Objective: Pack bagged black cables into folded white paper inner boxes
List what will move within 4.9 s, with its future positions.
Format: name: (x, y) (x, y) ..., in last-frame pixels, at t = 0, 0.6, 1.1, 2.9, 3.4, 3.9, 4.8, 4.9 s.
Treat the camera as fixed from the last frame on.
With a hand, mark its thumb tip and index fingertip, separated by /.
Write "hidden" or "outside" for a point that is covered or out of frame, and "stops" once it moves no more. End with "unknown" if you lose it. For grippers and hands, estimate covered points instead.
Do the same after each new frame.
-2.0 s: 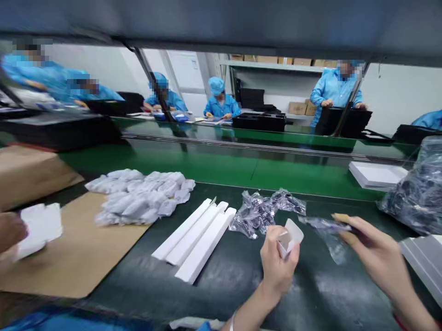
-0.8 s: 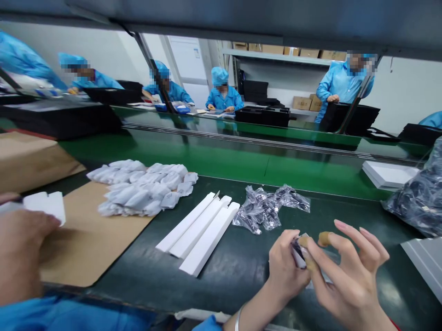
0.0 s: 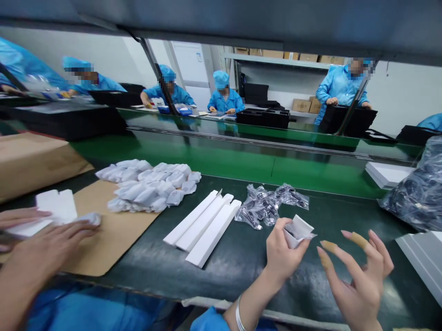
long white paper box: (297, 234) (298, 240) (300, 240) (366, 281) outside hidden hidden hidden
long white paper box: (215, 233) (215, 233) (215, 233) (215, 233) (215, 233) (227, 230) (248, 235) (249, 240)
bagged black cable: hidden hidden hidden hidden hidden hidden (280, 220) (293, 228)
left hand: (306, 237)/(293, 223) (302, 245)/(306, 245) (306, 243)/(299, 241) (337, 324)/(350, 315) (230, 218)/(222, 204) (240, 222)/(233, 219) (250, 223)/(236, 213) (245, 235)/(229, 227)
right hand: (326, 249)/(326, 244) (343, 243)/(340, 222) (316, 245)/(316, 244) (386, 291)/(366, 268) outside (362, 236)/(357, 220) (289, 223)/(290, 220) (301, 224)/(301, 223)

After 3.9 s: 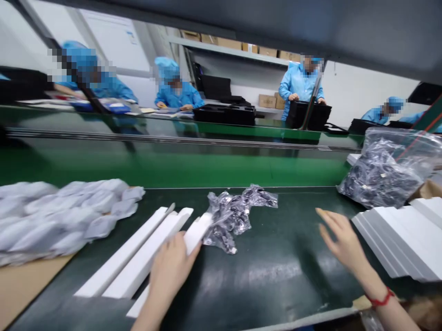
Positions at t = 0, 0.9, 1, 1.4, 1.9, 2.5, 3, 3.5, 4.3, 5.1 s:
long white paper box: (181, 253) (198, 259) (194, 269) (258, 253) (253, 258) (261, 246) (262, 249) (266, 249) (259, 259) (279, 275)
bagged black cable: hidden (249, 225) (263, 230) (276, 221) (271, 249) (262, 241) hidden hidden hidden hidden
left hand: (197, 240)/(189, 238) (196, 246)/(177, 237) (181, 269)/(157, 264) (261, 262)/(252, 246) (266, 262)/(260, 244) (276, 249)/(261, 232) (272, 259)/(254, 236) (274, 257)/(275, 255) (277, 265)/(256, 238) (313, 281)/(320, 263)
right hand: (323, 226)/(318, 211) (258, 226)/(260, 222) (269, 225)/(270, 223) (281, 221)/(283, 215) (285, 302)/(275, 283) (281, 249)/(267, 246) (272, 262)/(257, 252) (280, 248)/(266, 243) (266, 268)/(259, 252) (313, 273)/(302, 268)

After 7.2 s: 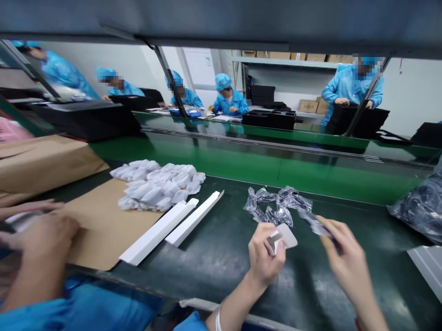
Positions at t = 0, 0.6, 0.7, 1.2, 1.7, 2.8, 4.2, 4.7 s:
long white paper box: (278, 241) (304, 249) (302, 246) (303, 246) (304, 247) (296, 252) hidden hidden
long white paper box: (194, 219) (194, 219) (194, 219) (194, 219) (194, 219) (194, 219) (240, 213) (282, 235)
bagged black cable: (318, 226) (320, 241) (314, 242) (307, 244) (302, 243) hidden hidden hidden
left hand: (279, 239)/(276, 230) (319, 265)/(303, 232) (318, 261)/(301, 230) (317, 262)/(298, 231) (318, 262)/(299, 244) (310, 259)/(302, 237) (253, 222)/(236, 203) (289, 235)/(277, 224)
right hand: (319, 236)/(310, 221) (343, 267)/(313, 243) (338, 266)/(311, 246) (326, 249)/(318, 239) (328, 246)/(313, 243) (308, 275)/(301, 268) (355, 239)/(353, 224) (287, 228)/(289, 226)

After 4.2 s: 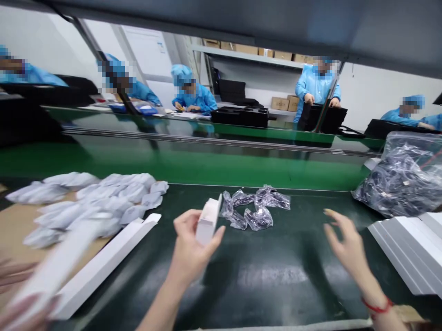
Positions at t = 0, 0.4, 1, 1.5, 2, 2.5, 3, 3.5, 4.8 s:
long white paper box: (207, 226) (262, 241) (286, 259) (290, 260) (287, 258) (294, 264) (290, 271) (285, 266) (298, 275)
bagged black cable: (258, 219) (263, 223) (274, 234) (295, 253) (294, 261) (299, 266) (286, 275) hidden hidden
left hand: (227, 231)/(205, 214) (267, 238)/(255, 228) (305, 255)/(291, 245) (310, 271)/(299, 252) (304, 272)/(284, 249) (308, 270)/(287, 253) (302, 285)/(283, 267) (298, 271)/(293, 268) (300, 293)/(292, 258)
right hand: (328, 228)/(326, 214) (267, 228)/(270, 226) unknown

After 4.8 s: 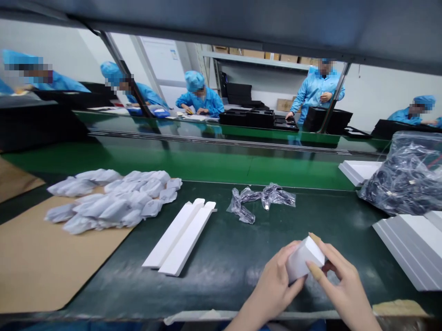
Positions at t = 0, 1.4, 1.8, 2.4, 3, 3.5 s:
long white paper box: (188, 238) (252, 228) (261, 240) (269, 256) (273, 251) (276, 258)
bagged black cable: (242, 211) hidden (295, 213) (279, 244) (274, 250) hidden
left hand: (304, 278)/(298, 245) (264, 232)/(249, 212) (269, 246)/(266, 238) (294, 264)/(279, 250) (291, 255)/(278, 240) (300, 258)/(284, 248)

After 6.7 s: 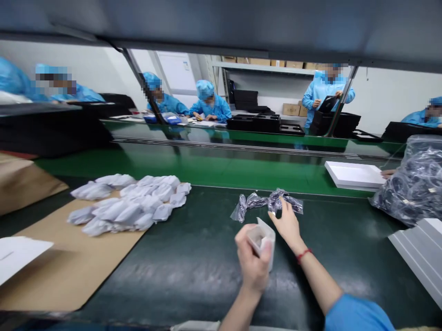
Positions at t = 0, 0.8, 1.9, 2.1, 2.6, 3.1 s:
long white paper box: (262, 241) (295, 248) (295, 249) (300, 250) (290, 252) (294, 255)
bagged black cable: (277, 200) (336, 258) (300, 246) (303, 251) hidden hidden
left hand: (263, 238)/(252, 228) (300, 254)/(295, 244) (305, 250)/(296, 238) (316, 257)/(299, 240) (306, 255)/(296, 240) (307, 263)/(300, 246)
right hand: (272, 212)/(277, 200) (343, 267)/(341, 246) (309, 248)/(297, 252) (321, 245)/(311, 235) (307, 258)/(300, 253) (306, 270)/(299, 267)

